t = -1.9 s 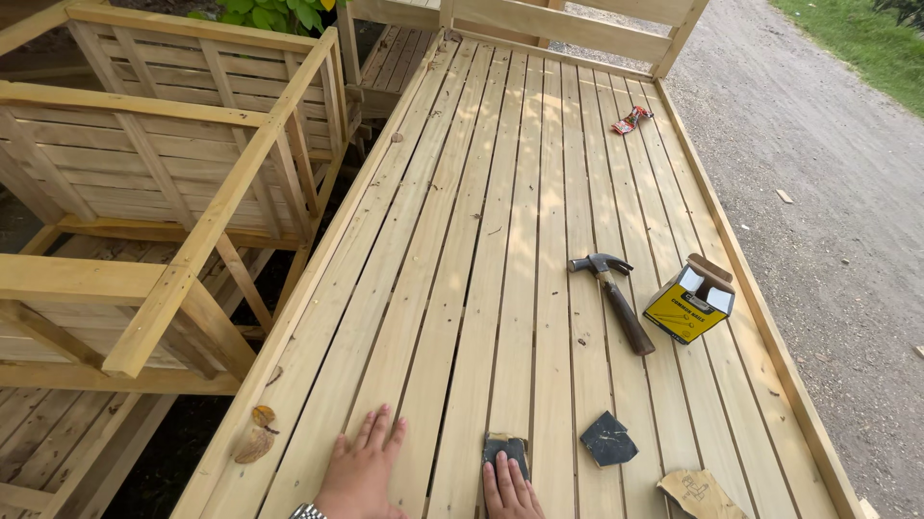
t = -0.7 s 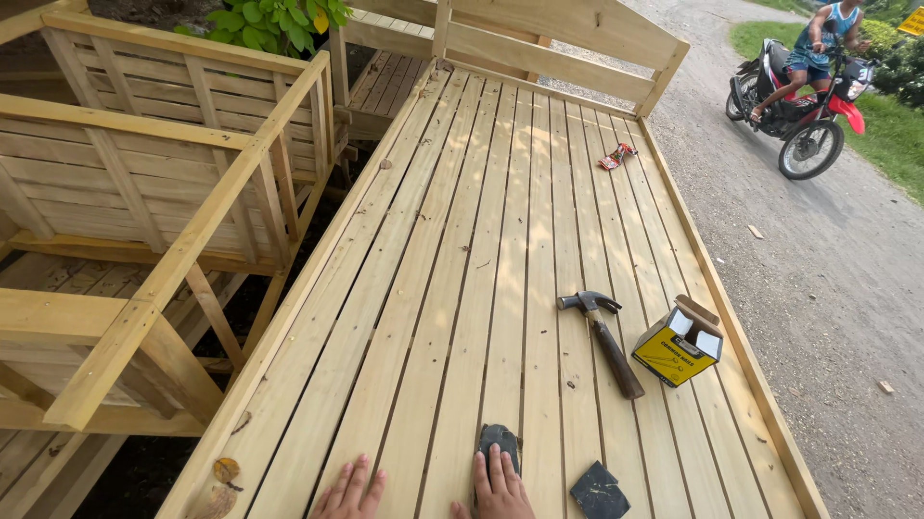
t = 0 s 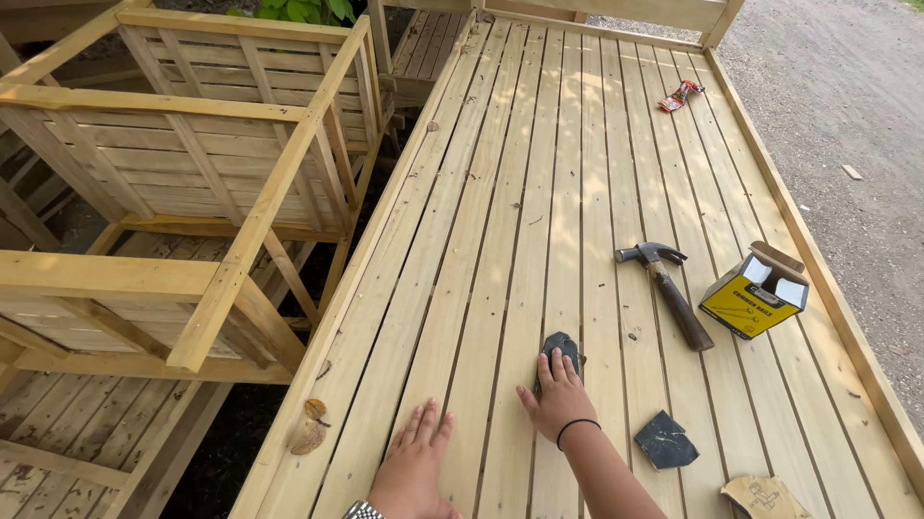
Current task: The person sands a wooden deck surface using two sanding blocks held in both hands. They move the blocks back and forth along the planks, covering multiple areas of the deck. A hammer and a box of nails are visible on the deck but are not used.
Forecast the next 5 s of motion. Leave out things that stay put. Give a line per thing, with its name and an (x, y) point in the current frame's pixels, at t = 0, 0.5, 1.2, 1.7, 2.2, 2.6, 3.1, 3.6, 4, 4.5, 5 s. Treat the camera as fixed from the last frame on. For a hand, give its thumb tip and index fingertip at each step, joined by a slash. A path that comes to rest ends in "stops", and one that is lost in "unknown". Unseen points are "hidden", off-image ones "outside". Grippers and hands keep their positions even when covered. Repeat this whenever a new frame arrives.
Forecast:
larger dark folded sandpaper piece: (559, 362) (573, 449) (490, 483) (473, 493) (468, 427) (476, 436) (476, 436) (476, 436) (495, 428) (503, 452) (494, 415)
left hand: outside/(446, 411) outside/(458, 420) outside/(433, 407) (437, 511)/(433, 399) (429, 510)/(427, 396) (477, 472)/(476, 438) (518, 518)/(542, 511) (508, 485)/(518, 516) (505, 436)/(500, 407) (494, 476)/(508, 432) (495, 461)/(508, 418)
right hand: (518, 392)/(545, 358) (522, 498)/(557, 447) outside/(479, 479) outside/(467, 485) (481, 433)/(499, 397) (657, 492)/(607, 430) outside/(568, 457) outside/(560, 462) (629, 473)/(605, 456) (600, 471)/(595, 462) (602, 473)/(597, 465)

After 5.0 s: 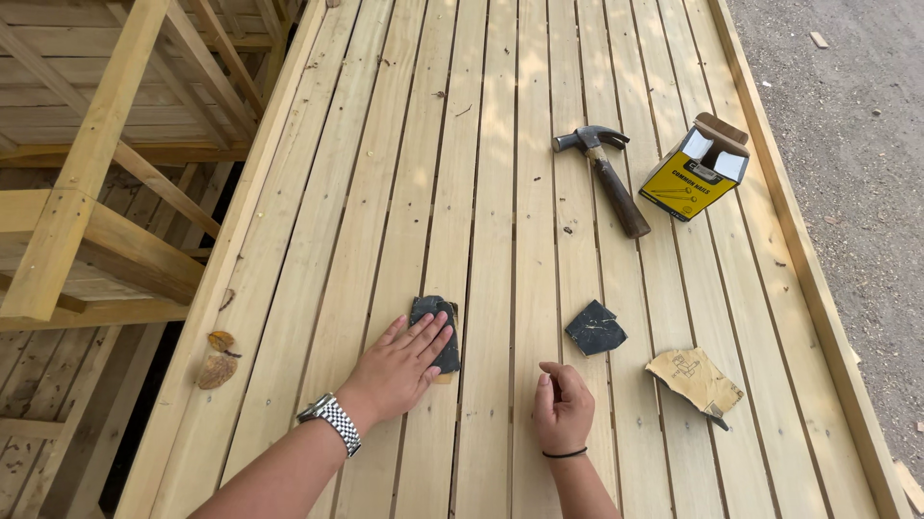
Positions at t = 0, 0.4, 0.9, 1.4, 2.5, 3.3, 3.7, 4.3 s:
larger dark folded sandpaper piece: (435, 334) (428, 339) (447, 393) (404, 436) (390, 429) (383, 408) (386, 355) (385, 353)
smaller dark folded sandpaper piece: (595, 329) (595, 329) (593, 320) (476, 441) (474, 440) (443, 397) (441, 339) (444, 353)
left hand: (440, 378)/(451, 335) (439, 385)/(447, 340) (445, 425)/(458, 382) (418, 471)/(428, 413) (410, 478)/(407, 414) (406, 449)/(397, 391) (403, 392)/(401, 351) (407, 385)/(402, 340)
right hand: (548, 374)/(544, 366) (559, 375)/(557, 368) (581, 330)/(587, 309) (486, 463)/(461, 439) (484, 463)/(458, 433) (431, 440)/(429, 397) (425, 393)/(425, 347) (437, 402)/(433, 353)

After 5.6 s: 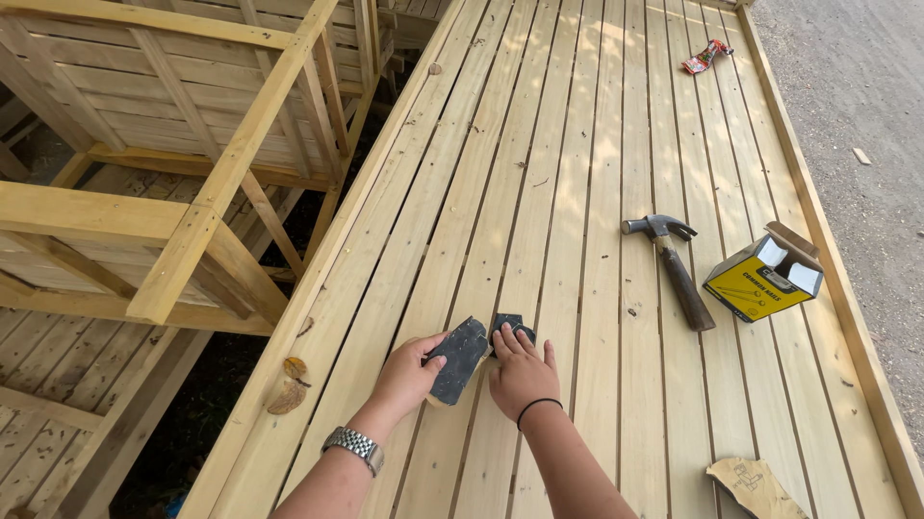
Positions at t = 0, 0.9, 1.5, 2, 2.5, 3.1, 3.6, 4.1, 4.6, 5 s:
larger dark folded sandpaper piece: (456, 360) (461, 343) (466, 314) (454, 344) (439, 411) (434, 430) (429, 461) (427, 472) (414, 504) outside
smaller dark folded sandpaper piece: (511, 334) (511, 366) (515, 336) (511, 356) (500, 420) (495, 430) (489, 471) (489, 493) (492, 501) outside
left hand: (445, 359)/(451, 336) (469, 377)/(474, 339) (478, 346)/(478, 309) (469, 379)/(470, 339) (450, 458)/(453, 408) (447, 488)/(452, 433) outside/(447, 463) outside/(443, 475) outside/(432, 499) outside
right hand: (500, 375)/(498, 338) (499, 406)/(499, 360) (506, 376)/(504, 335) (504, 393)/(500, 351) (497, 471)/(490, 418) (481, 486)/(482, 435) outside/(474, 477) outside/(473, 494) outside/(477, 504) outside

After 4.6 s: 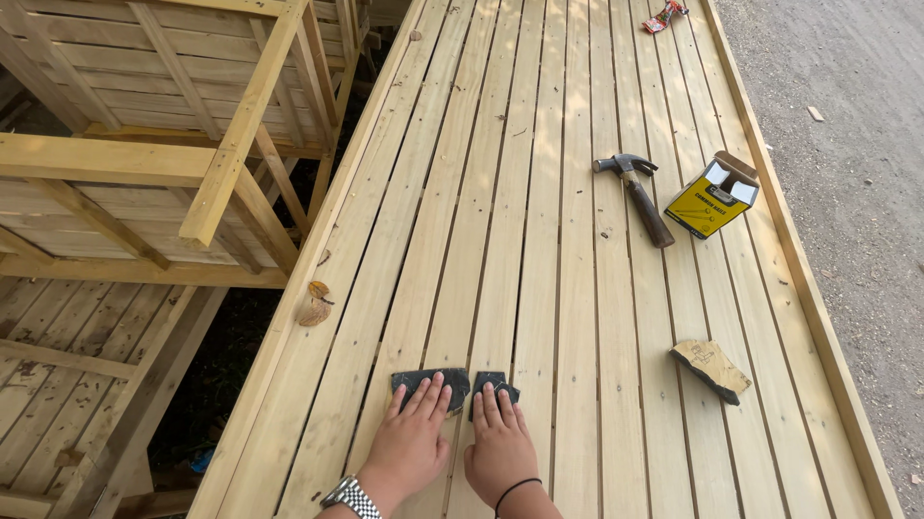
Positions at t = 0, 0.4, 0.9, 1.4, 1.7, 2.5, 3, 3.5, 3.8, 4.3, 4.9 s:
larger dark folded sandpaper piece: (430, 391) (418, 443) (420, 438) (412, 465) (423, 400) (430, 391) (435, 369) (431, 389) stops
smaller dark folded sandpaper piece: (494, 392) (492, 454) (493, 450) (476, 473) (482, 397) (523, 367) (527, 353) (528, 380) (520, 385) (524, 386) (523, 356)
left hand: (440, 435)/(445, 387) (426, 488)/(432, 433) (427, 483)/(434, 429) (420, 512)/(429, 454) (435, 458)/(438, 407) (442, 435)/(444, 390) (447, 419)/(447, 376) (446, 435)/(444, 389) (449, 427)/(446, 383) stops
right hand: (475, 444)/(482, 396) (465, 498)/(482, 446) (469, 503)/(483, 444) (472, 514)/(467, 460) (476, 459)/(468, 411) (492, 401)/(511, 370) (499, 387)/(515, 360) (507, 415)/(516, 380) (529, 429)/(517, 391) (536, 407)/(515, 393) (540, 378)/(515, 364)

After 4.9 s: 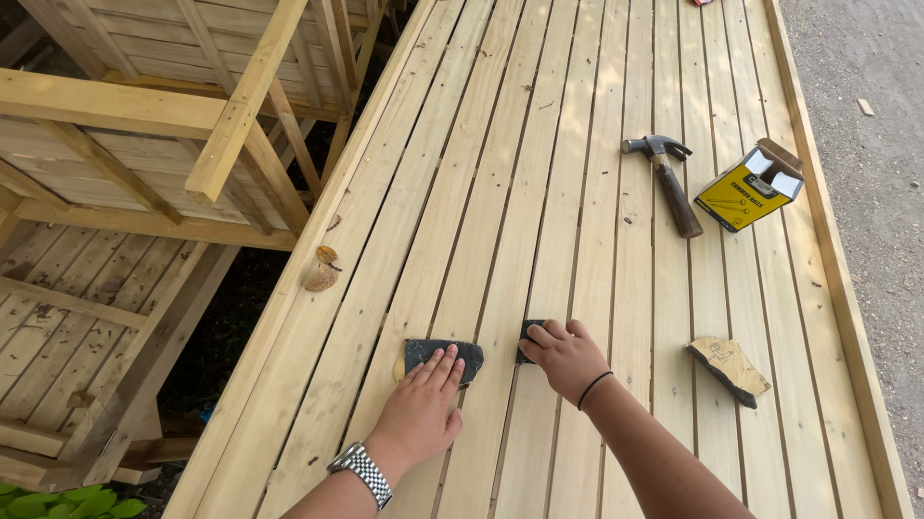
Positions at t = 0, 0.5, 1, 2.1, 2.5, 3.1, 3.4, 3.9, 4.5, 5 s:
larger dark folded sandpaper piece: (440, 362) (442, 354) (435, 387) (439, 380) (423, 455) (441, 445) (463, 368) (463, 371) (454, 410) (432, 474)
smaller dark folded sandpaper piece: (534, 342) (534, 347) (528, 407) (541, 388) (531, 490) (561, 458) (575, 367) (577, 384) (571, 404) (551, 468)
left hand: (455, 412)/(455, 363) (456, 404)/(454, 356) (451, 440)/(450, 385) (466, 433)/(456, 381) (454, 492)/(448, 437) (468, 493)/(463, 435) (487, 430)/(475, 378) (490, 433)/(475, 381) (469, 477)/(459, 427) outside/(440, 496)
right hand: (550, 365)/(525, 349) (549, 372)/(523, 351) (546, 431)/(520, 398) (505, 422)/(541, 388) (502, 496)/(533, 459) (528, 491)/(553, 455) (542, 401)/(569, 371) (542, 423)/(570, 389) (544, 445)/(562, 409) (560, 513)/(546, 472)

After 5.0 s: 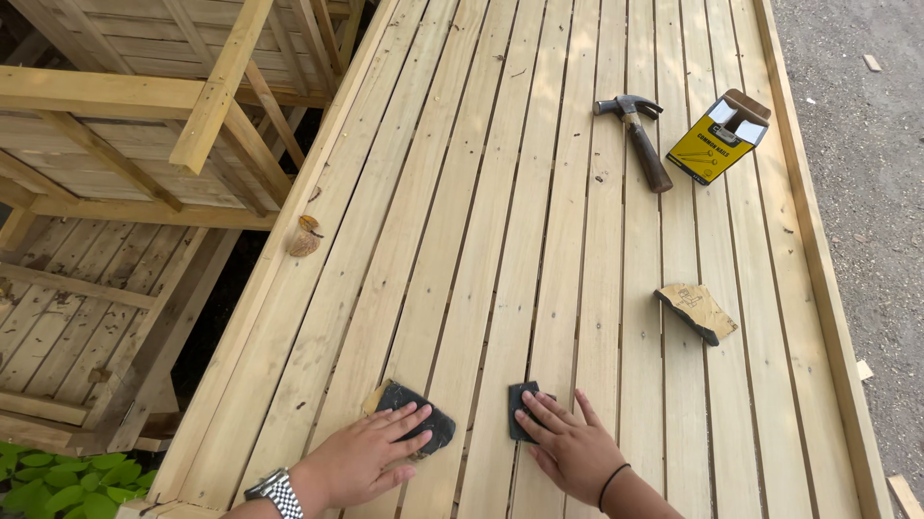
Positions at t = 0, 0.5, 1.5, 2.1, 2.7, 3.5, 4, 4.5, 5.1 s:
larger dark folded sandpaper piece: (411, 418) (402, 471) (392, 425) (333, 386) (329, 404) (338, 379) (344, 366) (345, 367) (291, 317)
smaller dark folded sandpaper piece: (525, 411) (480, 440) (445, 391) (412, 347) (405, 356) (409, 357) (409, 326) (426, 287) (395, 276)
left hand: (410, 471)/(421, 439) (394, 512)/(407, 497) (383, 424)/(385, 401) (318, 377)/(324, 368) (305, 409)/(326, 380) (314, 391)/(334, 363) (329, 386)/(334, 348) (332, 393)/(341, 358) (279, 341)/(289, 302)
right hand: (532, 449)/(522, 416) (503, 461)/(480, 441) (462, 431)/(444, 405) (407, 386)/(409, 354) (390, 401)/(399, 367) (397, 419)/(398, 388) (398, 374)/(400, 347) (419, 331)/(420, 307) (387, 323)/(390, 294)

